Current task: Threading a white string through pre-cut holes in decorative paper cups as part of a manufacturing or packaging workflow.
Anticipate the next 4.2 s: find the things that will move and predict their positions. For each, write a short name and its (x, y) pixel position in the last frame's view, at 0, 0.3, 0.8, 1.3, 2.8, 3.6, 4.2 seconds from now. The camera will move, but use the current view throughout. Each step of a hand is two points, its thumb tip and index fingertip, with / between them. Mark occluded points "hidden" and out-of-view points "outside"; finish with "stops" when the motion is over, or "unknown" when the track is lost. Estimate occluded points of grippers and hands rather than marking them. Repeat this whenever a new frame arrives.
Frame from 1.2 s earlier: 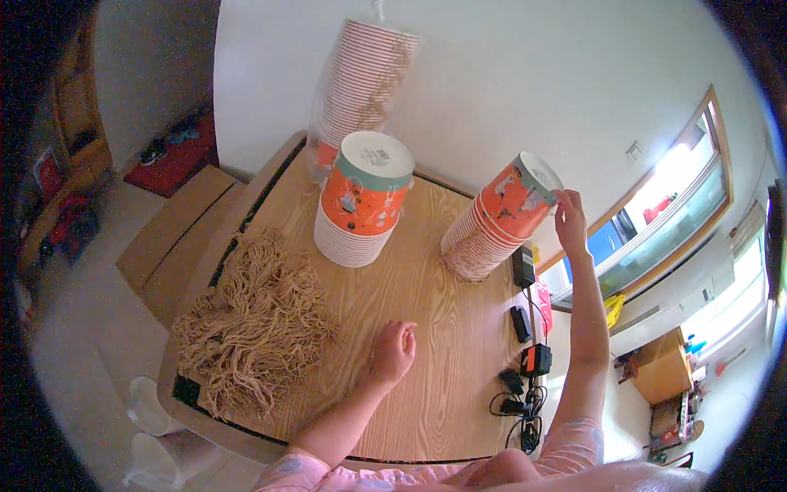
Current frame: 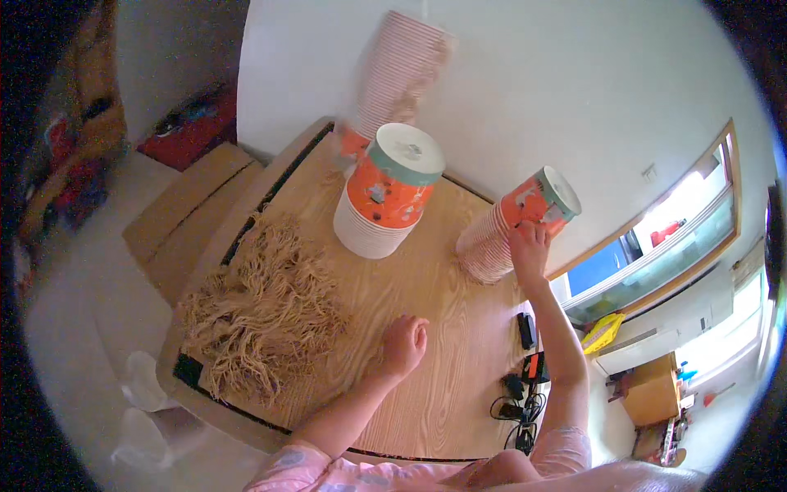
right hand: (513, 239)/(514, 229) (507, 223)/(509, 217) (511, 236)/(515, 224) (511, 234)/(514, 228) (519, 234)/(522, 224) (553, 209)/(558, 199) (461, 268)/(462, 252)

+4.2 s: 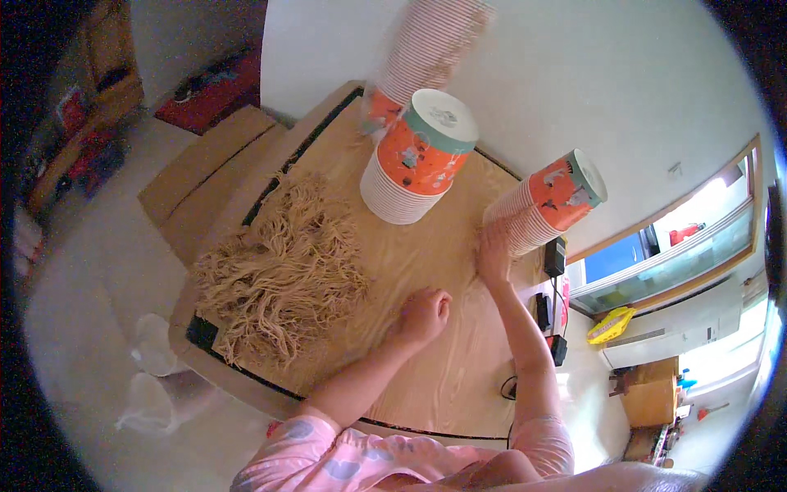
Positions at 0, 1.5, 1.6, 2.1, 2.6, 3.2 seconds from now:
orange paper cup with green band: (428, 143) (425, 139) (425, 134) (461, 148) (455, 360) (459, 397)
left hand: (445, 303)/(445, 300) (368, 160)/(364, 165) (370, 156)/(366, 162) (398, 129)/(400, 130) (358, 305)/(367, 290) (385, 351)/(385, 330)
right hand: (484, 243)/(486, 227) (449, 177)/(448, 186) (452, 171)/(450, 180) (498, 155)/(483, 145) (487, 324)/(484, 321) (489, 390)/(486, 384)

